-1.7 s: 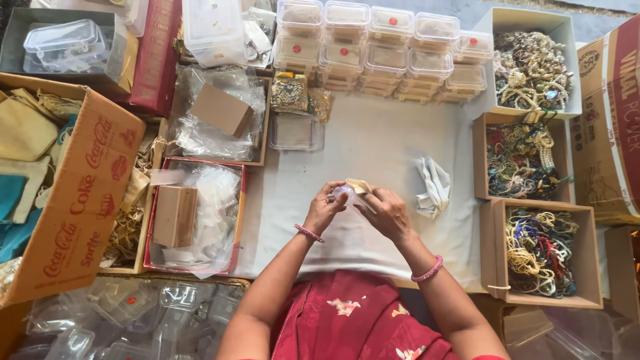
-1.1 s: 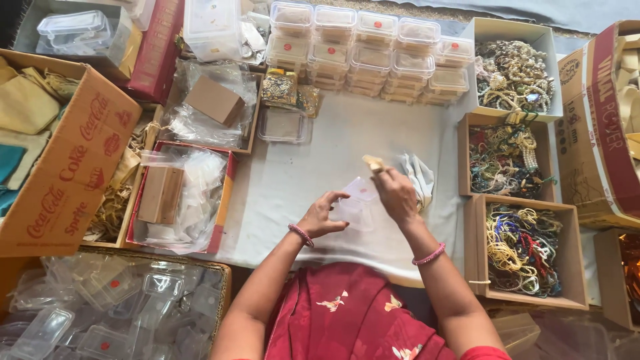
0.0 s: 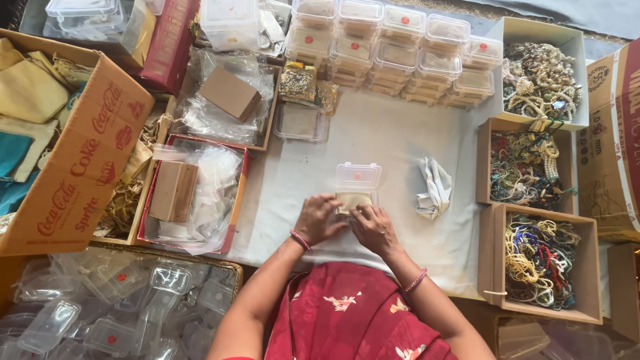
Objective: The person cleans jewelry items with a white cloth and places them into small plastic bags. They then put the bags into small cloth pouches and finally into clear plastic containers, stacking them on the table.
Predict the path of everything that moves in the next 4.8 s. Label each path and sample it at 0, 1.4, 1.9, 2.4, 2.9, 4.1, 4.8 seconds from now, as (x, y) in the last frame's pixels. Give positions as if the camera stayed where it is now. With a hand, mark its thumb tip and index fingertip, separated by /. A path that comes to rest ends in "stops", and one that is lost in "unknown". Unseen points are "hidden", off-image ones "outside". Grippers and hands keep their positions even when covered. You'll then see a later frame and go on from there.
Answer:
clear plastic container with red sticker: (355, 193) (351, 194) (366, 177) (509, 56) (513, 47) (510, 89) (510, 89)
left hand: (344, 227)/(341, 200) (341, 217)/(344, 194) (342, 211)/(340, 183) (344, 206)/(340, 186) (344, 211)/(341, 191) (369, 212)/(369, 189) (364, 180)/(366, 183)
right hand: (352, 222)/(352, 210) (360, 218)/(362, 203) (371, 190)/(370, 179) (483, 89)/(486, 83) (470, 91)/(486, 83) unknown

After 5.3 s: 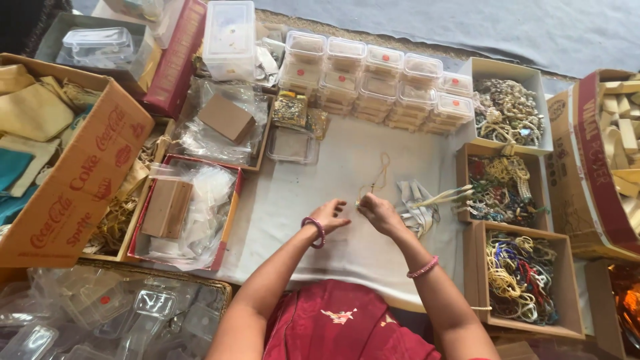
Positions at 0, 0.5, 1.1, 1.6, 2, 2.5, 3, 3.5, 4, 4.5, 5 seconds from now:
gold necklace with tag: (376, 184) (378, 201) (371, 195) (358, 215) (364, 219) (392, 209) (387, 202) (374, 212) (364, 196) (378, 223) (374, 219)
cream and green bead necklace: (441, 197) (468, 190) hidden hidden hidden hidden hidden hidden hidden hidden hidden
left hand: (349, 215)/(345, 204) (341, 205)/(340, 204) (351, 221)/(359, 209) (332, 222)/(337, 211) (333, 225)/(336, 221) (372, 221)/(369, 201) (372, 215)/(372, 210) (361, 193)/(366, 186) (373, 206)/(370, 183) (353, 200)/(363, 193) (337, 209)/(341, 201)
right hand: (362, 208)/(366, 203) (475, 169)/(474, 164) (385, 211)/(384, 199) (361, 207)/(351, 193) (393, 203)/(393, 200) (400, 200)/(398, 196) (402, 192)/(400, 187) (392, 207)/(389, 203) (374, 206)/(372, 192) (385, 215)/(380, 203) (426, 203)/(425, 196)

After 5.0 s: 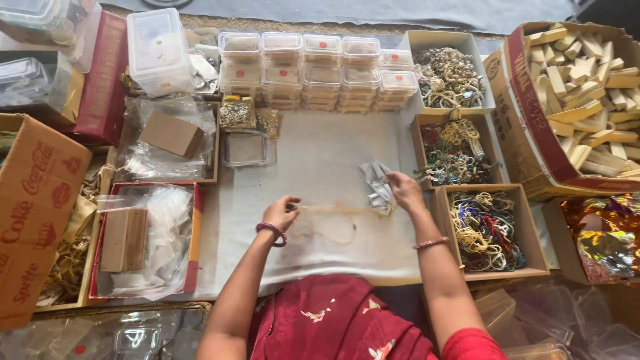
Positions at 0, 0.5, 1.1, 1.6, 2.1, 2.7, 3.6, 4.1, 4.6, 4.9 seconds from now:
white cleaning cloth: (378, 186) (378, 186) (392, 175) (316, 204) (277, 206) (271, 202) (345, 189) (324, 201) (378, 211) (378, 211)
gold necklace with tag: (335, 213) (326, 215) (343, 212) (295, 221) (338, 216) (337, 210) (313, 211) (300, 212) (320, 206) (311, 210)
left hand: (298, 211)/(300, 201) (289, 217)/(282, 215) (315, 198)/(312, 200) (277, 218)/(274, 217) (280, 215)/(274, 214) (281, 216)/(276, 214) (281, 216)/(276, 213) (279, 214)/(274, 212) (304, 199)/(310, 195) (305, 202)/(304, 203)
right hand: (382, 186)/(381, 179) (446, 152)/(451, 140) (391, 189)/(386, 179) (343, 224)/(334, 214) (310, 231)/(297, 218) (307, 226)/(293, 215) (363, 209)/(352, 195) (352, 218)/(336, 205) (306, 212)/(304, 187) (315, 203)/(317, 202)

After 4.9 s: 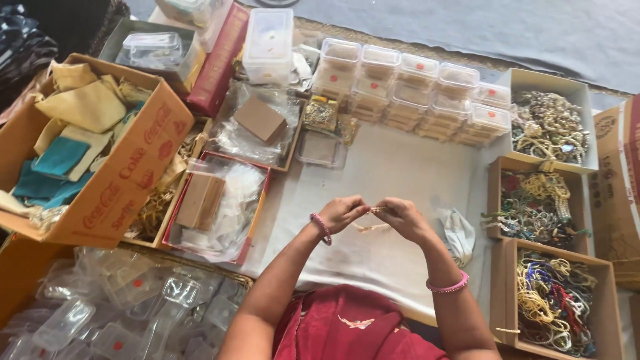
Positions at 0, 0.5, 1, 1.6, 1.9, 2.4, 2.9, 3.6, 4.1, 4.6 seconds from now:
white cleaning cloth: (456, 235) (456, 235) (456, 235) (456, 235) (456, 235) (456, 222) (375, 203) (412, 201) (462, 223) (462, 223)
gold necklace with tag: (371, 218) (379, 216) (379, 217) (383, 222) (392, 228) (374, 214) (353, 223) (363, 215) (375, 213) (362, 211)
left hand: (368, 209)/(365, 209) (363, 201)/(354, 217) (339, 218)/(342, 216) (389, 230)/(384, 225) (371, 220)/(367, 231) (335, 206)/(338, 217) (331, 207)/(329, 219) (332, 206)/(331, 220) (372, 206)/(366, 210) (354, 194)/(363, 200)
right hand: (377, 212)/(378, 212) (396, 218)/(398, 215) (404, 216)/(400, 212) (386, 223)/(386, 216) (417, 219)/(415, 214) (448, 233)/(449, 221) (386, 226)/(374, 210) (426, 225)/(415, 205) (375, 212)/(375, 207) (373, 216)/(370, 209)

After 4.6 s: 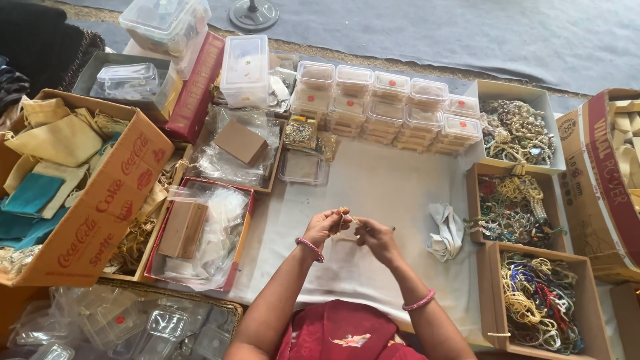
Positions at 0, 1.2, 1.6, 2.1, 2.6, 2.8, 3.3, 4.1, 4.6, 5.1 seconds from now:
gold necklace with tag: (347, 224) (350, 215) (344, 226) (344, 224) (334, 215) (344, 228) (340, 222) (342, 231) (349, 238) (347, 237)
left hand: (338, 208)/(347, 213) (347, 221)/(358, 212) (342, 230)/(344, 225) (337, 227)/(344, 218) (334, 228)/(337, 215) (344, 230)/(341, 232) (337, 229)/(340, 222) (342, 231)/(342, 234) (344, 246)/(343, 240) (333, 239)/(330, 231)
right hand: (359, 228)/(355, 221) (349, 229)/(349, 210) (347, 228)/(348, 222) (346, 232)/(344, 230) (343, 236)/(341, 227) (350, 226)/(349, 221) (347, 236)/(345, 229) (349, 234)/(346, 228) (357, 227)/(346, 228) (354, 234)/(348, 230)

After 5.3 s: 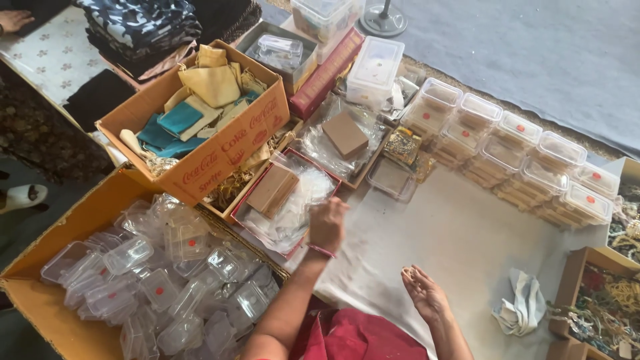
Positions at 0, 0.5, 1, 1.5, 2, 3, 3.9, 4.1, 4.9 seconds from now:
gold necklace with tag: (408, 272) (400, 272) hidden hidden hidden hidden (407, 261) (402, 263) (408, 257)
small clear plastic bag: hidden (336, 192) (394, 266) (395, 271) (396, 272) (392, 271) (393, 265) (401, 265) (406, 258)
left hand: (340, 215)/(346, 208) (339, 203)/(335, 199) (389, 255)/(391, 249) (402, 294)/(412, 253) (400, 294)/(406, 257) (397, 282)/(393, 254) (398, 276)/(396, 259) (409, 274)/(405, 258) (414, 260)/(411, 249)
right hand: (417, 272)/(413, 266) (410, 270)/(405, 263) (406, 264)/(396, 262) (399, 267)/(397, 270) (401, 271)/(396, 273) (398, 271)/(395, 272) (410, 264)/(411, 259) (406, 256)/(412, 252) (411, 254)/(414, 254)

